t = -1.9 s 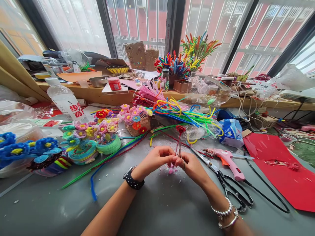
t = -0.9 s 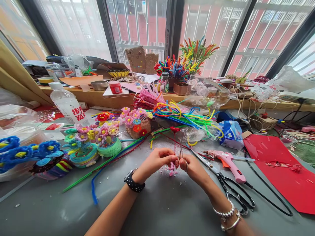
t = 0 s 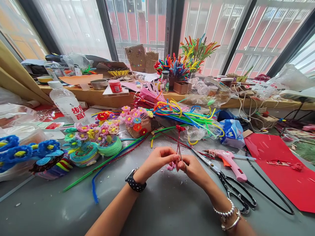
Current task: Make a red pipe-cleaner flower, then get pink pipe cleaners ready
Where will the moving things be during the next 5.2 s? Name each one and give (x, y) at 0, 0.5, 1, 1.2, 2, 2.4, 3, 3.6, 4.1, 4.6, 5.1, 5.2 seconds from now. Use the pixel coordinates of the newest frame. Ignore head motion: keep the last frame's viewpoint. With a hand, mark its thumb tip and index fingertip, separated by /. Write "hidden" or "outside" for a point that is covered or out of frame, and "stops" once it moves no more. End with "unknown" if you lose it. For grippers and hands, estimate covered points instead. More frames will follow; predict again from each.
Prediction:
red pipe-cleaner flower: (180, 130) (179, 131) (185, 131) (183, 131) (183, 130) (181, 130) (178, 129) (167, 137) (162, 125) (158, 132) (169, 132) (179, 124)
small silver scissors: (180, 157) (182, 155) (185, 154) (183, 155) (183, 155) (184, 154) (184, 152) (189, 155) (187, 156) (185, 156) stops
left hand: (180, 157)/(177, 161) (181, 159)/(177, 164) (181, 159)/(179, 165) (181, 158)/(180, 164) (181, 159)/(178, 162) (180, 158)/(177, 161) (171, 148)/(171, 150) (167, 145)/(169, 145) (174, 149)/(174, 151) (176, 151)/(174, 154) (177, 153)/(177, 157) (177, 152)/(176, 157)
right hand: (179, 163)/(176, 173) (178, 159)/(182, 170) (182, 157)/(184, 168) (181, 159)/(178, 168) (181, 159)/(181, 170) (179, 156)/(183, 169) (177, 157)/(180, 168) (185, 157)/(188, 161) (175, 157)/(174, 155) (177, 156)/(177, 161) (201, 147)/(200, 151) (212, 142)/(209, 144)

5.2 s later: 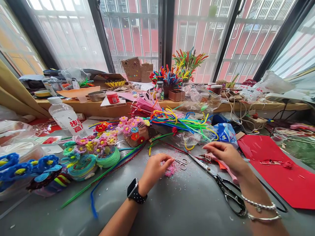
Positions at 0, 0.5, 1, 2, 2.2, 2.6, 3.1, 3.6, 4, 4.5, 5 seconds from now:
left hand: (174, 159)/(174, 164) (175, 160)/(175, 167) (173, 161)/(174, 146) (143, 113)/(137, 96) (135, 103)/(136, 99) (142, 106)/(144, 104) (141, 105)/(140, 101) (146, 101)/(146, 95) (147, 103)/(150, 96) (147, 103)/(147, 103) (150, 105)/(151, 105)
right hand: (206, 147)/(205, 149) (223, 143)/(225, 138) (153, 178)/(149, 154) (157, 174)/(150, 161) (153, 180)/(147, 170) (154, 179)/(148, 174) (154, 178)/(148, 175) (157, 108)/(156, 101) (154, 103)/(154, 99) (154, 106)/(155, 101) (153, 106)/(155, 102)

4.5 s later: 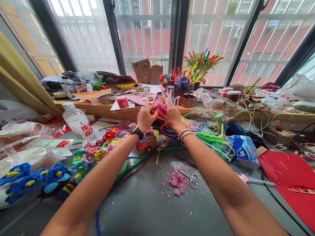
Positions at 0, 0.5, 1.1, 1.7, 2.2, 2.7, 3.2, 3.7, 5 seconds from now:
left hand: (157, 111)/(157, 110) (161, 112)/(161, 112) (131, 100)/(130, 100) (150, 109)/(151, 107) (170, 145)/(173, 143) (160, 111)/(161, 112) (158, 114)/(158, 110) (156, 112)/(156, 113) (160, 117)/(158, 117)
right hand: (165, 112)/(166, 107) (164, 113)/(165, 108) (165, 115)/(166, 109) (164, 113)/(164, 110) (166, 113)/(164, 110) (164, 114)/(163, 112) (167, 115)/(166, 116) stops

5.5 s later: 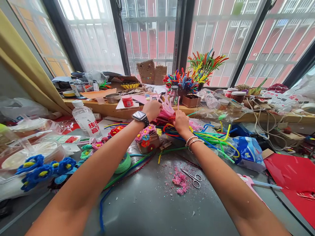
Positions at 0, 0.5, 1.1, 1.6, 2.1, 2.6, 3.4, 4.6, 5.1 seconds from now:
bundle of pink pipe cleaners: (167, 113) (169, 115) (171, 116) (170, 116) (168, 115) (164, 114) (171, 107) (170, 87) (188, 77)
tangle of multicolored pipe cleaners: (211, 139) (211, 139) (197, 138) (190, 141) (188, 139) (185, 140) (186, 140) hidden hidden
left hand: (162, 109)/(161, 110) (164, 111)/(164, 111) (176, 133)/(175, 130) (175, 136)/(177, 131) (175, 132)/(177, 125) (174, 133)/(175, 127) (172, 133)/(173, 126) unknown
right hand: (175, 120)/(174, 115) (174, 128)/(175, 117) (188, 128)/(186, 128) (178, 121)/(179, 117) (178, 118)/(177, 115) (169, 119)/(172, 116) (175, 115)/(177, 111) (172, 90)/(173, 88) unknown

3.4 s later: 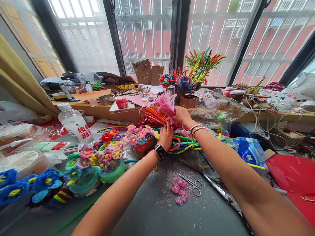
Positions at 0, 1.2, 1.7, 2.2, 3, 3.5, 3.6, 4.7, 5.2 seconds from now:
bundle of pink pipe cleaners: (168, 108) (167, 86) (186, 75) (210, 61) (285, 71) (274, 105) (277, 103) (212, 109) (163, 133)
tangle of multicolored pipe cleaners: (185, 143) hidden hidden (199, 141) (199, 141) (207, 155) (212, 157) stops
right hand: (172, 116)/(174, 112) (168, 90)/(170, 88) unknown

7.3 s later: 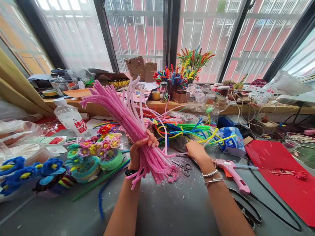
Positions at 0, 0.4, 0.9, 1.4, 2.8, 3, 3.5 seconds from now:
bundle of pink pipe cleaners: (136, 131) (136, 130) (137, 130) (141, 130) (126, 127) (128, 129) (130, 130)
tangle of multicolored pipe cleaners: (194, 132) (194, 132) (194, 132) (194, 132) (194, 132) (189, 149) (189, 134)
single pale pink pipe cleaner: hidden (228, 107) (234, 103) (239, 99) (198, 150) hidden hidden
left hand: (147, 140)/(148, 135) (149, 142)/(151, 137) (150, 143)/(151, 137) (153, 144)/(156, 139) (148, 135)/(148, 122) stops
right hand: (190, 152)/(187, 152) (225, 118)/(217, 120) unknown

